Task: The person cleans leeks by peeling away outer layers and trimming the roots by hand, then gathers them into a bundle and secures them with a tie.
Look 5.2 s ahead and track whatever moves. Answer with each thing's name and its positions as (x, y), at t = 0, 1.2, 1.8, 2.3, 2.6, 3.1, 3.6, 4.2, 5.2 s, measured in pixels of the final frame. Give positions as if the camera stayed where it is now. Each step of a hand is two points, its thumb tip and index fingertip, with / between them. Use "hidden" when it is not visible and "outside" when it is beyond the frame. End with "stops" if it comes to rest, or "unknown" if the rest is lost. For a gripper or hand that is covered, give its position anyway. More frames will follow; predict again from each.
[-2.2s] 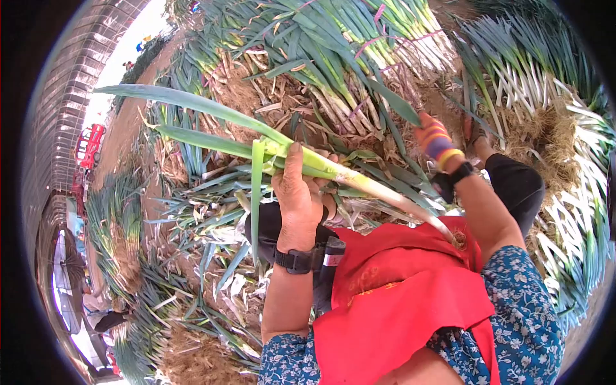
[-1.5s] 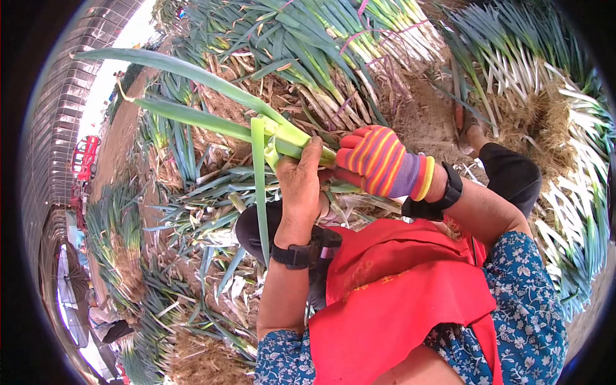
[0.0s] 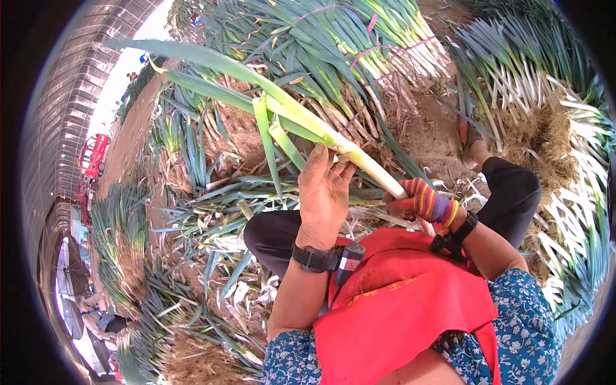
leek with long white stalk: (327, 137) (329, 138) (325, 144) (328, 168) (338, 179) (334, 186) (338, 182) (334, 187) (332, 189)
green leek leaf with dry tip: hidden hidden hidden hidden hidden hidden (246, 165) (240, 167) (267, 126)
left hand: (323, 151)/(332, 140) (331, 161)/(333, 155) (360, 172)/(365, 171) (311, 170)/(316, 165) (313, 164)/(320, 165) (323, 173)/(328, 174) (321, 167)/(323, 164) (314, 175)/(322, 169) (309, 169)/(335, 159)
right hand: (391, 211)/(390, 205) (389, 222)/(385, 218) (392, 220)/(388, 213) (406, 190)/(413, 170) (369, 200)/(375, 162) (376, 173)/(373, 164) (384, 184)/(385, 164) (405, 168)/(405, 149) (346, 196)/(335, 173)

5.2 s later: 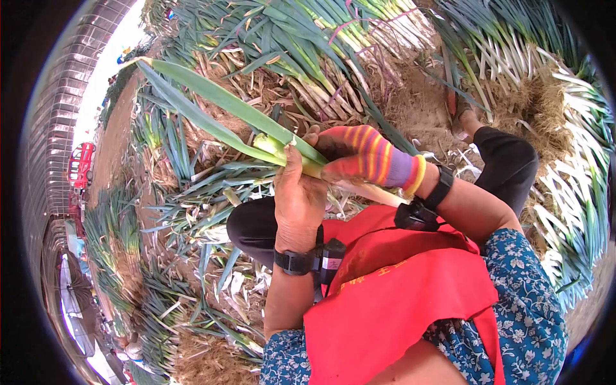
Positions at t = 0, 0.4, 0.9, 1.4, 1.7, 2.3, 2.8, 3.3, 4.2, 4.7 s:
leek with long white stalk: (313, 167) (300, 171) (287, 174) (301, 150) (298, 149) (293, 136) (295, 139) (280, 189) (297, 161) (282, 193)
green leek leaf with dry tip: (231, 104) (222, 115) (346, 126) (427, 144) (427, 144) (427, 144) (427, 144) (427, 144) (427, 144) hidden
pale outer leek sheath: hidden hidden hidden hidden hidden hidden (347, 164) (353, 180) (335, 134) (375, 144)
left hand: (285, 148)/(314, 135) (283, 153)/(299, 142) (242, 158)/(262, 155) (285, 150)/(295, 140) (298, 151)/(296, 137) (305, 146)/(308, 148) (300, 150)/(309, 159) (347, 166)/(353, 167) (319, 170)/(319, 158) (295, 181)/(299, 177)
right hand: (329, 174)/(315, 150) (315, 181)/(299, 158) (415, 167)/(412, 141) (382, 181)/(384, 168) (379, 182)/(379, 170) (377, 179)/(379, 167) (389, 215)/(384, 211) (380, 209)/(371, 195) (327, 163)/(319, 156) (384, 130)/(385, 124)

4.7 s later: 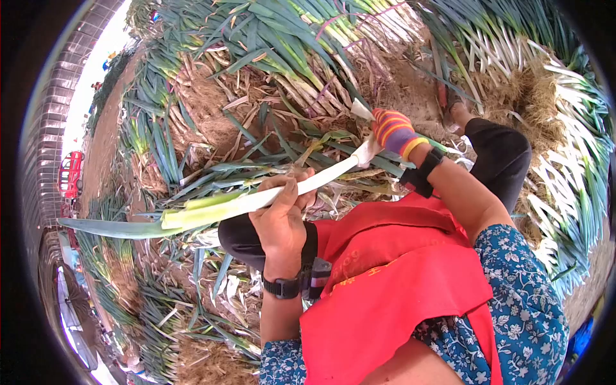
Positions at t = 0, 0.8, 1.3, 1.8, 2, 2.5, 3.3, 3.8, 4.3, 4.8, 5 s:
leek with long white stalk: (274, 195) (235, 181) (264, 166) (293, 168) (338, 147) (574, 108) hidden hidden hidden hidden hidden
bunch of leek leaf scraps: (332, 159) (332, 159) (332, 159) (332, 159) (332, 159) (332, 159) (350, 150) (252, 144) (141, 180) hidden hidden
pale outer leek sheath: (366, 140) (456, 110) (452, 155) stops
left hand: (288, 183)/(292, 179) (166, 220)/(174, 210) (209, 181)/(216, 176) (214, 178)/(216, 171) (289, 118)/(288, 119) (489, 150)/(487, 144) (361, 185)/(347, 177) (247, 158)/(246, 148) (218, 164)/(222, 166) (312, 105)/(319, 106) (327, 96)/(333, 99)
right hand: (376, 125)/(378, 119) (459, 88)/(462, 80) (376, 123)/(366, 107) (452, 118)/(451, 114) (432, 119)/(430, 93) (566, 105)/(563, 102) (385, 154)/(396, 131) (268, 156)/(260, 141) (343, 162)/(341, 155) (327, 89)/(327, 85) (332, 100)/(334, 96)

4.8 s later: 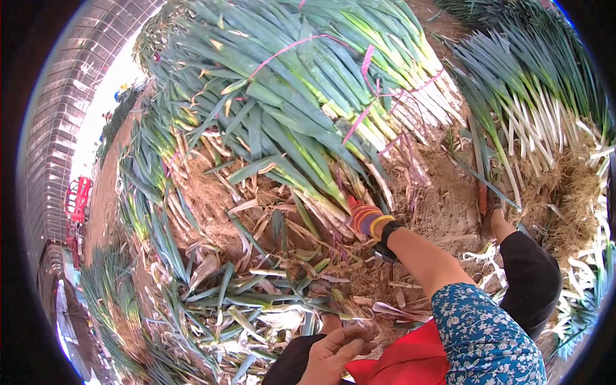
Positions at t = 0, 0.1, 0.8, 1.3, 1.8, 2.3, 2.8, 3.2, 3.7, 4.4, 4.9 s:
tied bundle of unpeeled leeks: (308, 87) (308, 87) (308, 87) (317, 95) (354, 144) (388, 150) stops
long knife with orange handle: (478, 166) (478, 166) (478, 166) (478, 166) (478, 166) (478, 166) (479, 164) (475, 182) (486, 220) (482, 253) (491, 267)
pink plastic tie: (367, 63) (367, 63) (367, 63) (367, 63) (449, 198) (454, 272) (441, 285) (454, 257) stops
narrow blue-green leek leaf: (483, 181) (483, 181) (483, 181) (483, 181) (483, 181) (483, 181) (483, 181) (473, 189) (461, 193) stops
left hand: (361, 346)/(368, 335) (380, 333)/(385, 323) (419, 297)/(422, 290) (430, 291)/(432, 283) (444, 297)/(443, 293) (457, 303)/(454, 301) (432, 298)/(427, 301) (446, 254)/(442, 240) (434, 237)/(430, 223) (431, 234)/(424, 228) (429, 232)/(421, 228)
right hand: (358, 218)/(356, 207) (364, 229)/(366, 221) (393, 226)/(389, 207) (399, 166)/(401, 167) (435, 253)/(435, 252) (472, 265)/(460, 267) (475, 194)/(485, 194) (468, 228)/(472, 221) (497, 281)/(502, 267) (502, 295)/(504, 284) (511, 313)/(515, 302)

